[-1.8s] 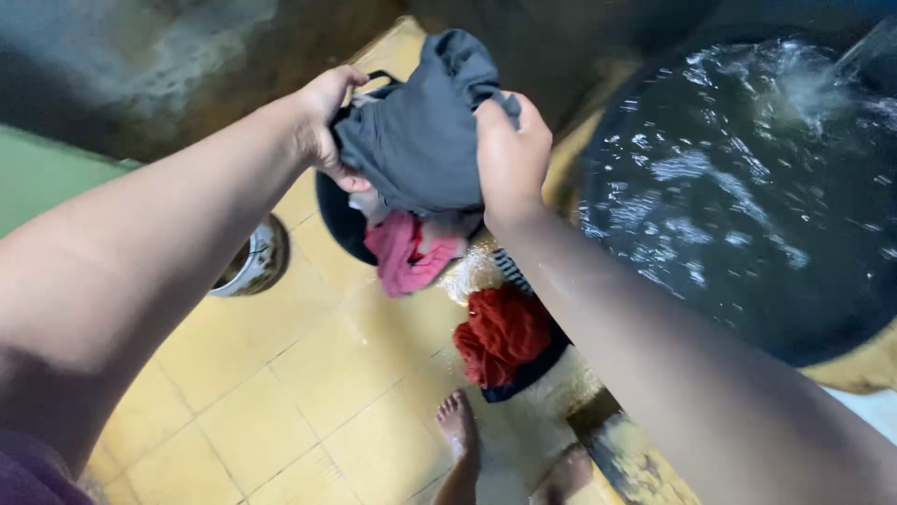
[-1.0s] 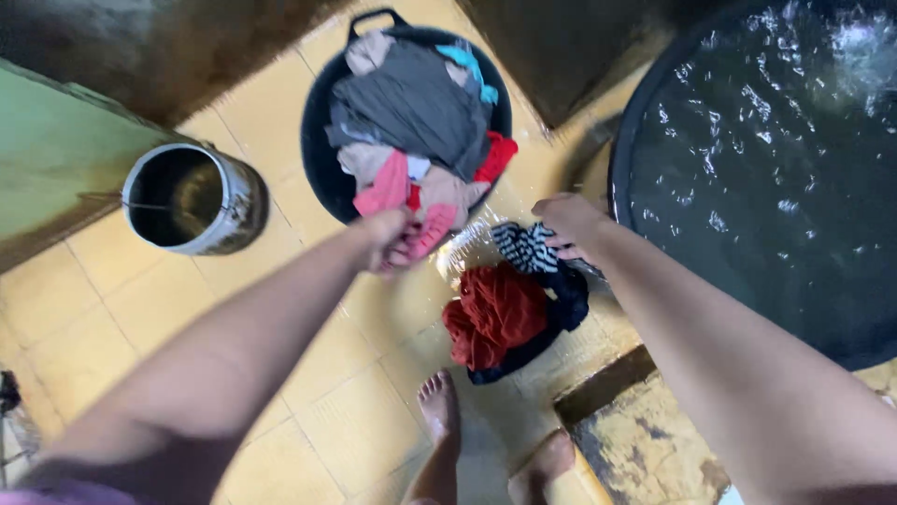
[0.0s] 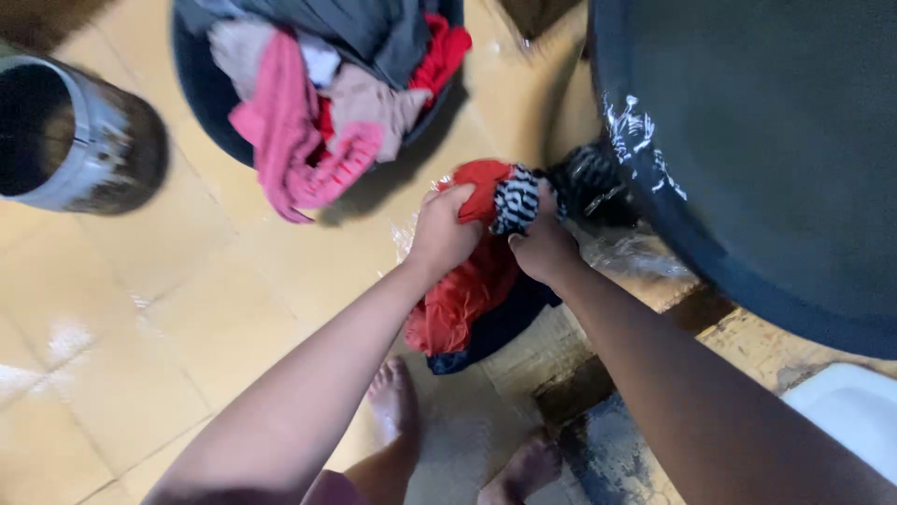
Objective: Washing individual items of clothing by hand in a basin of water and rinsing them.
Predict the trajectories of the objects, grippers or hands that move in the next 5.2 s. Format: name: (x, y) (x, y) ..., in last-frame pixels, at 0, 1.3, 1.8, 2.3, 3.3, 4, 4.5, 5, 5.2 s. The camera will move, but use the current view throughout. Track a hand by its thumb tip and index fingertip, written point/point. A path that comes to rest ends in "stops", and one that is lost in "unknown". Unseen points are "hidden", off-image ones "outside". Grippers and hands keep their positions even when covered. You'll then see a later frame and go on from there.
rust-red garment: (460, 267) hidden outside (633, 108) hidden hidden hidden outside outside
navy garment with striped panel: (530, 267) (631, 327) stops

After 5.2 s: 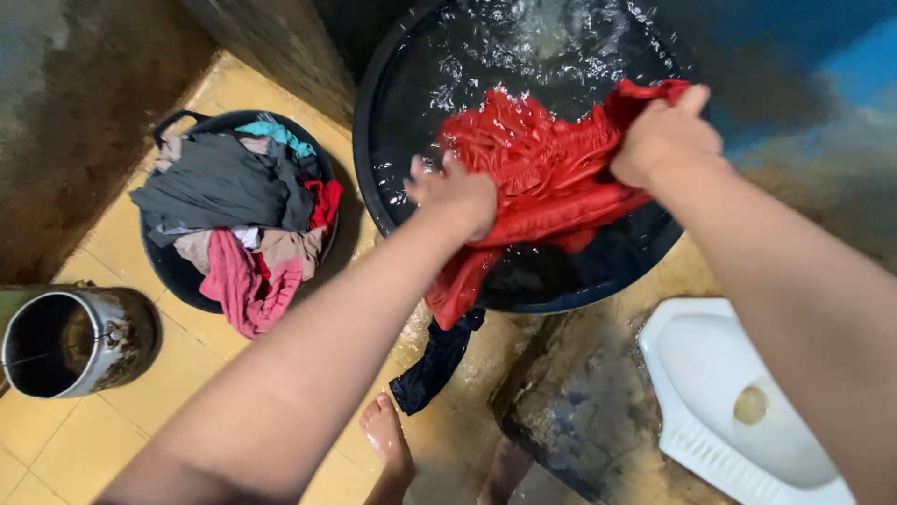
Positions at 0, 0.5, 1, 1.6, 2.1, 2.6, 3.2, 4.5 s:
rust-red garment: (533, 175) (522, 180) (547, 208) outside (515, 165) (540, 163) (583, 113) (518, 161)
left hand: (466, 234)/(467, 208) (502, 250)/(498, 233) (467, 208)/(463, 201) outside (372, 95)/(447, 86) (542, 283)/(443, 163) (542, 86)/(520, 57) (432, 108)/(461, 72)
right hand: (627, 158)/(660, 110) (562, 202)/(566, 187) (650, 178)/(637, 181) (694, 198)/(728, 148) (665, 119)/(634, 119) (596, 167)/(573, 60) (740, 177)/(690, 174) (556, 216)/(516, 229)

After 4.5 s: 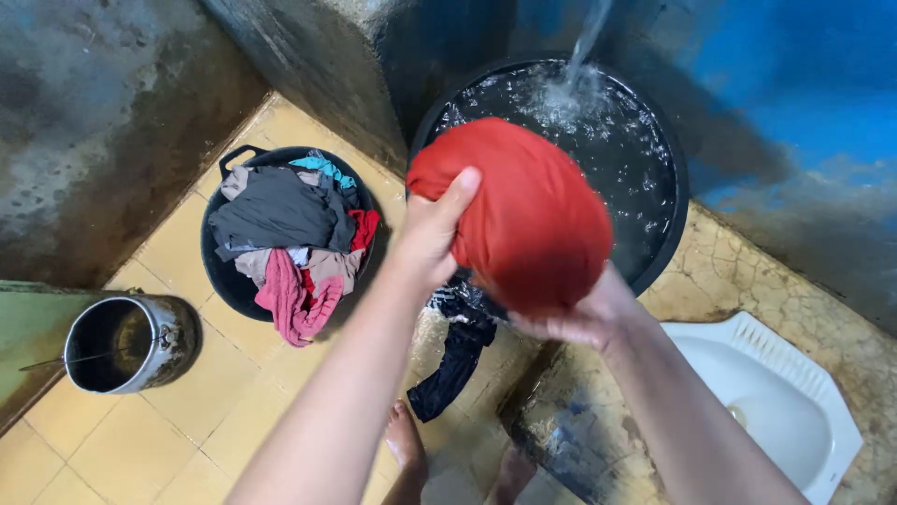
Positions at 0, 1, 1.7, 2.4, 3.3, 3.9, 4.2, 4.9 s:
rust-red garment: (519, 210) (573, 203) (546, 229) (291, 281) (309, 291) (302, 265) (311, 274) (318, 265)
navy garment with striped panel: (457, 351) (457, 351) (457, 351) (457, 351) (457, 351) (457, 351) (457, 351) (453, 320)
left hand: (463, 182)/(479, 153) (587, 118)/(595, 155) (598, 159)/(582, 172) (269, 250)/(292, 259) (291, 314)/(285, 286) (317, 283)/(298, 287) (320, 289)/(299, 291) (301, 280)/(269, 282)
right hand: (548, 249)/(519, 258) (520, 303)/(519, 295) (461, 291)/(465, 287) (363, 239)/(347, 240) (341, 332)/(332, 274) (351, 299)/(350, 269) (347, 301)/(346, 283) (459, 300)/(456, 281)

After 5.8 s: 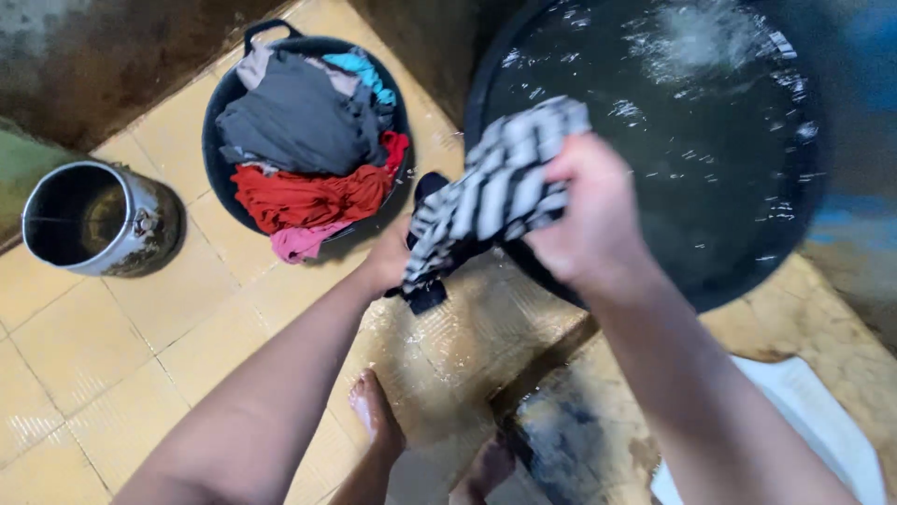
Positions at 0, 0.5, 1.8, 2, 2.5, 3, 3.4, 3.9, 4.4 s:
navy garment with striped panel: (476, 203) (622, 157) (870, 53) (834, 67) (850, 93) (873, 89) (767, 133) (761, 184) (727, 117)
left hand: (448, 264)/(430, 222) (626, 124)/(572, 73) (689, 133)/(697, 64) (714, 70)/(696, 43) (621, 83)/(583, 53) (592, 120)/(548, 15) (656, 171)/(658, 134) (670, 124)/(658, 127) (537, 25)/(533, 22)
right hand: (545, 165)/(509, 131) (679, 179)/(684, 97) outside outside outside outside/(852, 54) (761, 194)/(796, 93) (764, 213)/(777, 182) (827, 135)/(834, 117)

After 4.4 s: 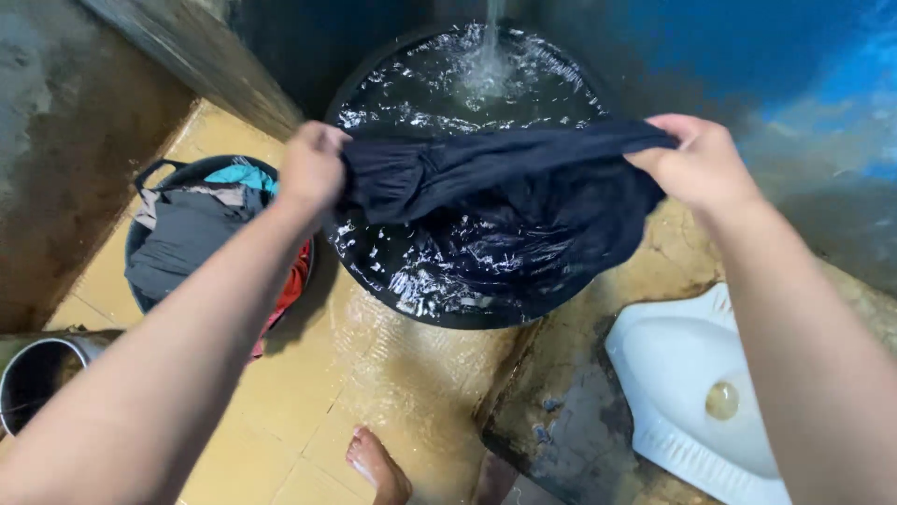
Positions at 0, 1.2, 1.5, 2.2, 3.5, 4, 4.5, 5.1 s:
navy garment with striped panel: (505, 189) (520, 247) (587, 135) (521, 216) (601, 135) (584, 209) (572, 222) (487, 259)
left hand: (357, 142)/(358, 136) (487, 302)/(459, 258) (509, 302)/(444, 204) (459, 263)/(425, 165) (512, 221)/(464, 170) (597, 185)/(582, 145) (511, 160)/(557, 156) (448, 214)/(472, 210)
right hand: (620, 158)/(623, 140) (550, 218)/(533, 189) (732, 44)/outside (619, 173)/(634, 143) (843, 4)/(728, 56) (682, 234)/(635, 274) (606, 220)/(545, 211) (620, 273)/(539, 290)

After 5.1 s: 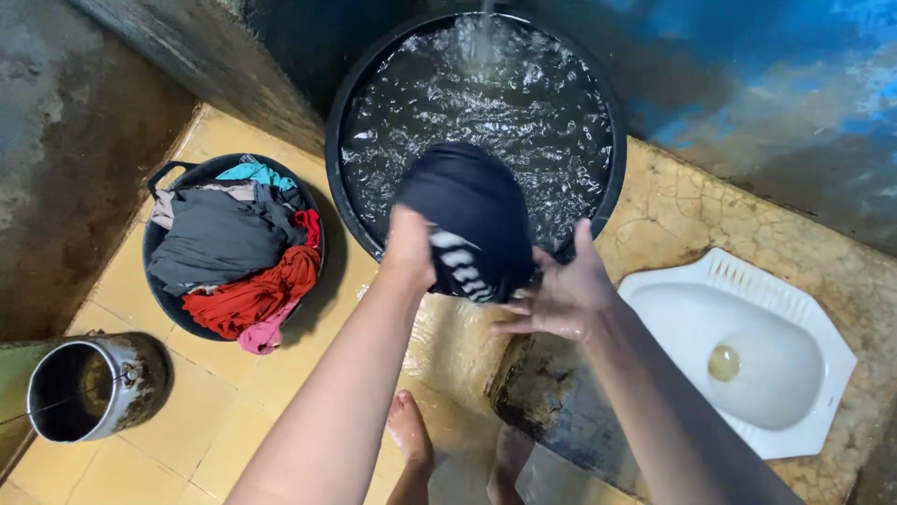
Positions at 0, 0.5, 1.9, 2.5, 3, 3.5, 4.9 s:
navy garment with striped panel: (465, 220) (487, 239) (452, 156) (465, 204) (409, 336) (253, 262) (275, 249)
left hand: (429, 182)/(450, 179) (417, 178)/(468, 180) (497, 124)/(500, 133) (484, 172)/(480, 161) (383, 313)/(395, 327) (186, 272)/(217, 267) (290, 286)/(255, 265)
right hand: (570, 218)/(503, 235) (553, 213)/(512, 206) (412, 268)/(398, 240) (390, 263)/(384, 247) (409, 293)/(414, 288) (299, 206)/(289, 220) (320, 272)/(279, 241)

